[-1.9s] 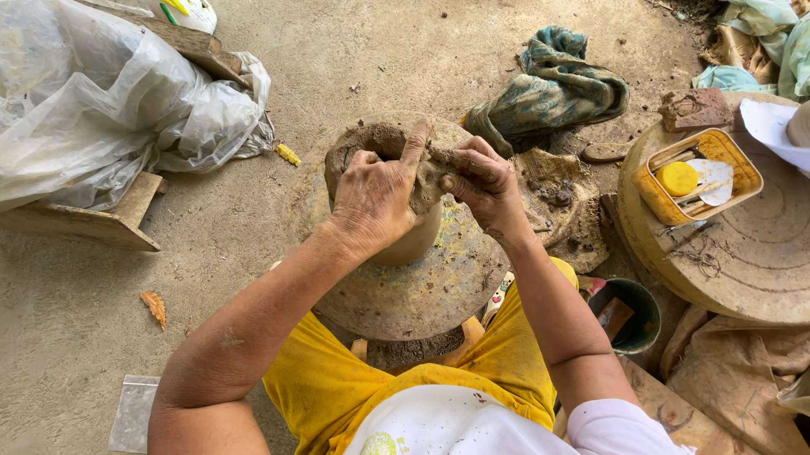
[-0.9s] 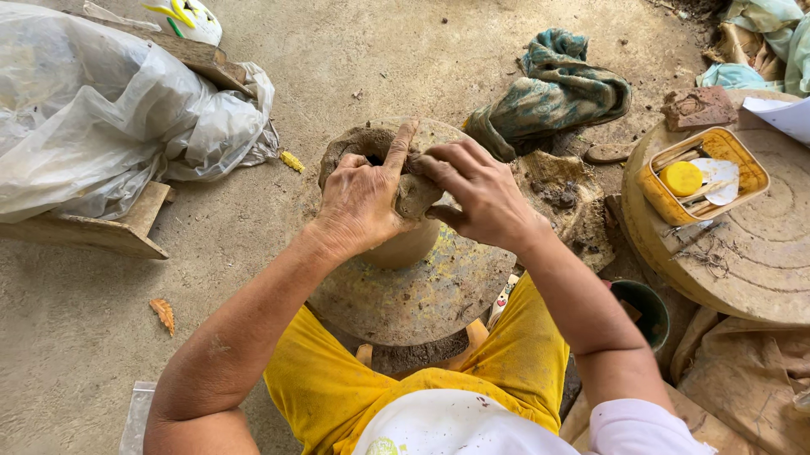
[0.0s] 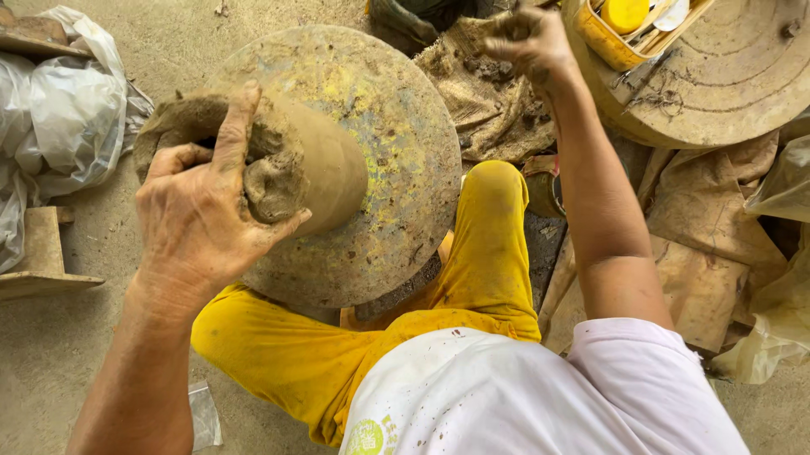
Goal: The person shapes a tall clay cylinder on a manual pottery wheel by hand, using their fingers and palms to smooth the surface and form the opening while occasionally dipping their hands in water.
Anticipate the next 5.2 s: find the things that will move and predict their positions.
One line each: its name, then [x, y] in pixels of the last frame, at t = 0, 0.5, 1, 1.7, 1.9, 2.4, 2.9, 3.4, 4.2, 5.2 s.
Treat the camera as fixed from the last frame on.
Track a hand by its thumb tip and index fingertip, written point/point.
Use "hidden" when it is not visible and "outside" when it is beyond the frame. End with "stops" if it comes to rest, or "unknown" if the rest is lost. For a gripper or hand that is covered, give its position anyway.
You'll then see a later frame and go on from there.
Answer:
tall clay cylinder: [272, 162] [272, 170] [280, 177] [262, 168] [252, 167] [243, 166] [249, 167] [248, 161] [253, 165] [243, 147]
round paint-flecked pottery wheel: [327, 167] [327, 167] [330, 186] [329, 181] [330, 179] [325, 181] [328, 181] [330, 178] [328, 183] [279, 221]
left hand: [306, 218]/[246, 87] [286, 221]/[223, 94] [305, 220]/[234, 83] [300, 223]/[229, 76] [301, 214]/[219, 64] [293, 226]/[209, 56] [299, 227]/[225, 57] [298, 192]/[210, 40] [315, 186]/[195, 32] [49, 84]/[145, 6]
right hand: [486, 47]/[492, 32] [494, 56]/[496, 55] [373, 123]/[390, 92] [382, 138]/[407, 110] [388, 149]/[414, 126] [390, 105]/[415, 76] [398, 120]/[425, 95] [402, 134]/[433, 113] [396, 139]/[427, 115] [246, 41]/outside

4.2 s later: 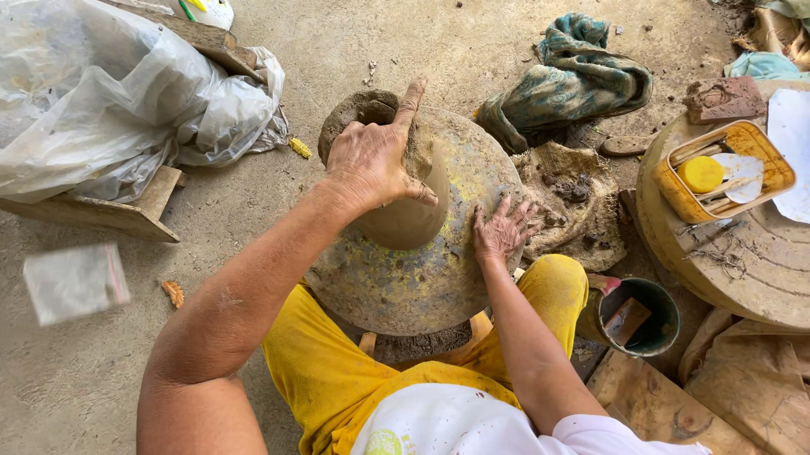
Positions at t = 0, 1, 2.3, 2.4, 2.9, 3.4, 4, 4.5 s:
round paint-flecked pottery wheel: [408, 221] [393, 230] stops
left hand: [434, 206]/[408, 76] [325, 75]/[378, 52] [345, 77]/[381, 53] [339, 87]/[355, 42] [365, 122]/[336, 56] [419, 169]/[421, 112] [428, 144]/[404, 106] [390, 185]/[394, 133]
right hand: [479, 206]/[511, 197] [439, 92]/[427, 55] [436, 89]/[431, 58] [464, 72]/[465, 69] [480, 101]/[477, 97] [441, 141]/[439, 124] [438, 185]/[442, 171] [464, 202]/[464, 204]

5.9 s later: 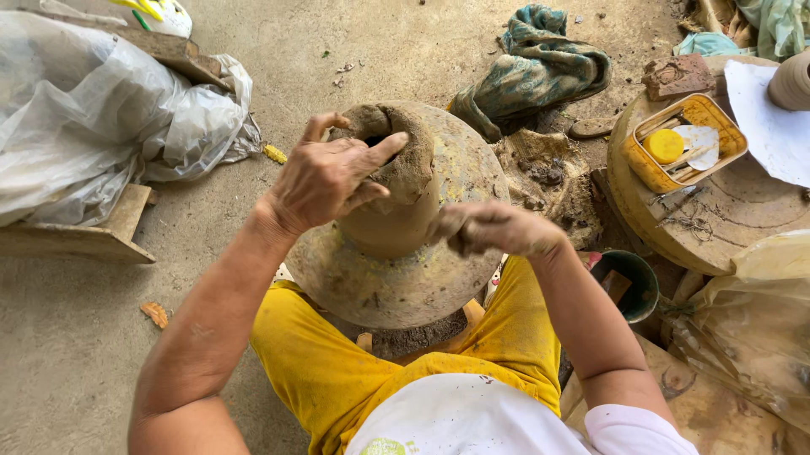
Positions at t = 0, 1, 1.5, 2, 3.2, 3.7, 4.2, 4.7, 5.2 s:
tall clay cylinder: [386, 183] [392, 176] [397, 175] [397, 168] [395, 167] [382, 165] [385, 165] [380, 162] [373, 165]
small lump of wet clay: [456, 235] [466, 183] [470, 162] hidden hidden hidden [448, 233] [470, 210] [430, 260]
left hand: [399, 193]/[411, 133] [429, 137]/[413, 93] [413, 172]/[429, 121] [425, 134]/[409, 84] [413, 129]/[402, 81] [414, 120]/[386, 74] [297, 137]/[266, 86] [392, 125]/[355, 62] [445, 281]/[425, 234]
right hand: [465, 233]/[444, 240] [443, 181]/[446, 169] [479, 166]/[474, 157] [452, 150]/[449, 140] [448, 128]/[448, 124] [429, 166]/[431, 159] [433, 235]/[434, 238] [470, 213]/[464, 195] [444, 256]/[430, 234]

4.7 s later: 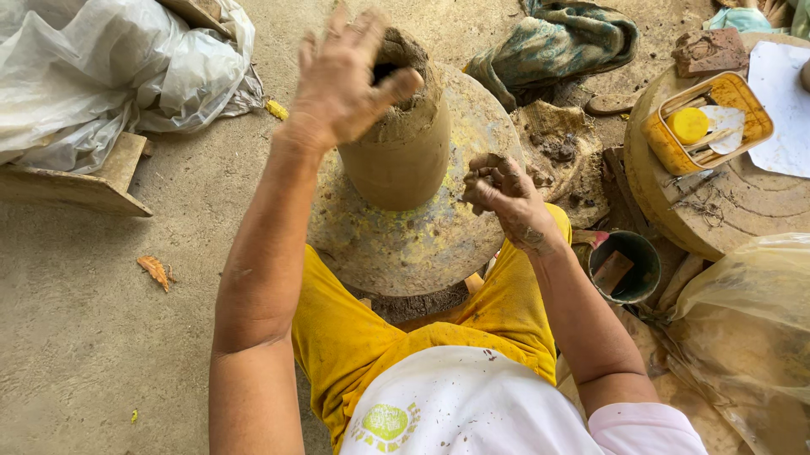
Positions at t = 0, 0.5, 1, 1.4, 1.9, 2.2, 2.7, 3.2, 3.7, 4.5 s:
small lump of wet clay: [481, 185] [437, 232] [432, 243] [409, 268] [407, 271] [406, 272] stops
left hand: [410, 85]/[373, 15] [451, 255]/[435, 205] [447, 262]/[436, 229] [429, 267]/[422, 247] [426, 269]/[420, 256] [425, 271]/[420, 256] [427, 278]/[422, 261] [427, 278]/[421, 264] stops
right hand: [482, 187]/[476, 169] [452, 229]/[438, 207] [442, 246]/[441, 230] [498, 155]/[505, 130] [432, 80]/[428, 73] [440, 139]/[435, 126] [422, 44]/[441, 6] [388, 44]/[391, 24] [407, 40]/[401, 50] [391, 42]/[382, 29]

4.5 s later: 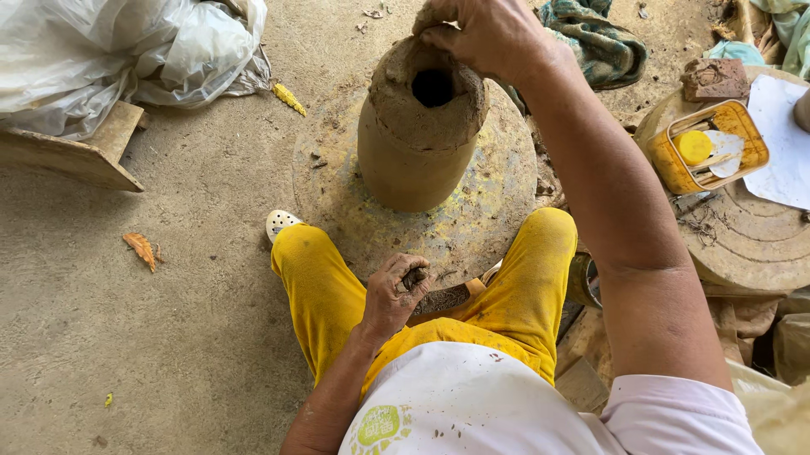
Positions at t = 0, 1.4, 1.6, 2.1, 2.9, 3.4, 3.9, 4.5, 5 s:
tall clay cylinder: [420, 125] [412, 127] [414, 128] [411, 127] [407, 126] [431, 108] stops
small lump of wet clay: [414, 277] [414, 279] [414, 279] [417, 279] [414, 280] [415, 249] [702, 169] [741, 161] [574, 171]
left hand: [431, 278]/[426, 264] [431, 281]/[426, 267] [432, 282]/[427, 267] [435, 282]/[428, 268] [431, 281]/[426, 266] [357, 255]/[421, 238] [471, 305]/[480, 280] [477, 303]/[478, 279] [489, 305]/[491, 279]
right hand: [428, 36]/[419, 21] [415, 128]/[404, 117] [445, 149]/[441, 134] [489, 55]/[489, 56] [440, 153]/[420, 120] [446, 237]/[431, 221] [678, 180]/[720, 158] [714, 178]/[755, 150] [597, 170]/[595, 164]

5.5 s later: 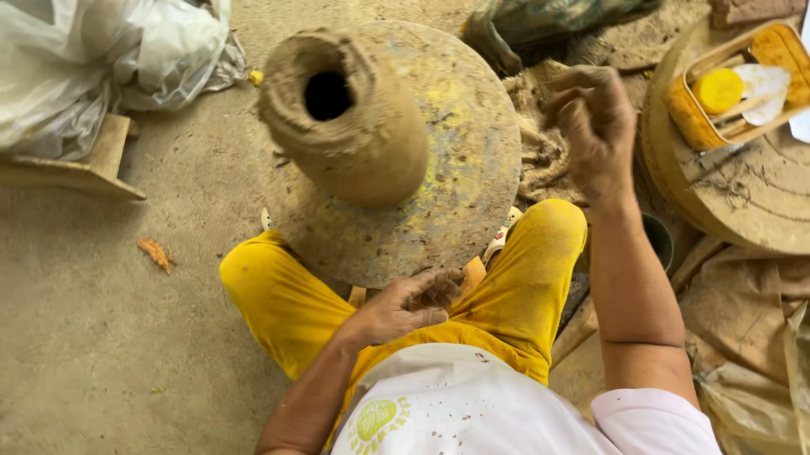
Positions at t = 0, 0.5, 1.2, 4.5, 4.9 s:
tall clay cylinder: [348, 120] [348, 120] [356, 119] [365, 120] hidden
left hand: [448, 316]/[462, 275] [243, 100]/outside [329, 55]/outside [351, 42]/[337, 11] unknown
right hand: [566, 98]/[560, 81] [462, 115]/[471, 42] [453, 201]/[476, 158] [394, 283]/[403, 262] [446, 222]/[453, 194]

